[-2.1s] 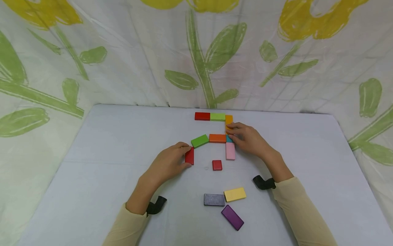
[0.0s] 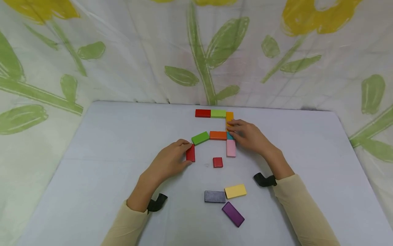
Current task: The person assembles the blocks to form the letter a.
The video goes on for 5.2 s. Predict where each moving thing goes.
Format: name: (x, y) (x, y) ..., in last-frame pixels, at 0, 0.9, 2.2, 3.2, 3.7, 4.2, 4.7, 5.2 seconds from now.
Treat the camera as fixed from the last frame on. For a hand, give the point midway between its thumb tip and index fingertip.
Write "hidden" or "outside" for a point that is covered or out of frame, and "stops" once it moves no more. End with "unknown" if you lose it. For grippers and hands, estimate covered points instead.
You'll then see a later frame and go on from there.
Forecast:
gray rectangular block: (215, 197) (215, 197) (215, 197) (221, 199) (219, 199) (218, 203) (212, 191) (205, 177)
left hand: (189, 154) (189, 155) (203, 176) (218, 203) (213, 200) (212, 201) (205, 190) (200, 177)

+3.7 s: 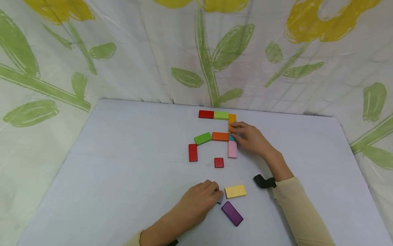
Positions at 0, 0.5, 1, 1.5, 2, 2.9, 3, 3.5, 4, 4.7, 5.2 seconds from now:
gray rectangular block: (220, 198) (218, 202) (213, 190) (207, 176) (208, 176) (207, 173) (207, 173) (207, 173) (208, 173) (207, 172) (202, 168)
left hand: (214, 199) (213, 200) (206, 188) (201, 176) (202, 176) (202, 173) (202, 173) (203, 173) (203, 173) (205, 173) (195, 167)

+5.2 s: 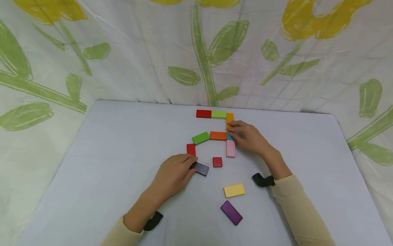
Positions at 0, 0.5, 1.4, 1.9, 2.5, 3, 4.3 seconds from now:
left hand: (193, 167) (196, 173) (197, 171) (202, 172) (201, 172) stops

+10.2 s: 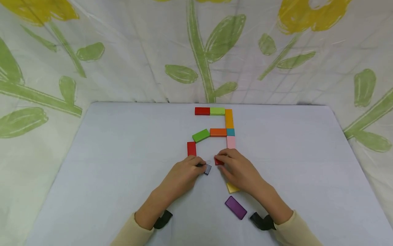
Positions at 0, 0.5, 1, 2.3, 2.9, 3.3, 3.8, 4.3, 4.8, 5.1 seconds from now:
small red square block: (219, 161) (220, 163) (223, 163) (230, 158) stops
right hand: (214, 164) (216, 166) (221, 166) (227, 163) (228, 162) (228, 162) (229, 161) (232, 164) (227, 177) (227, 184)

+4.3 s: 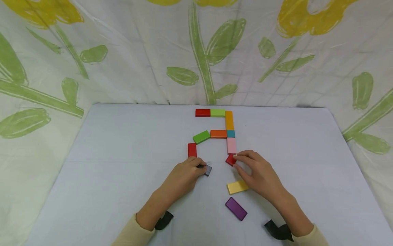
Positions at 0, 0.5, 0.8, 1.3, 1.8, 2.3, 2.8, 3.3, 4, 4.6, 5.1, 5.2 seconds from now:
pale yellow rectangular block: (237, 187) (237, 187) (237, 187) (235, 188) (234, 188) (235, 183) (239, 177) (242, 170) stops
right hand: (232, 165) (227, 178) (227, 184) (232, 192) (234, 191) (233, 187) (236, 179) (240, 171) stops

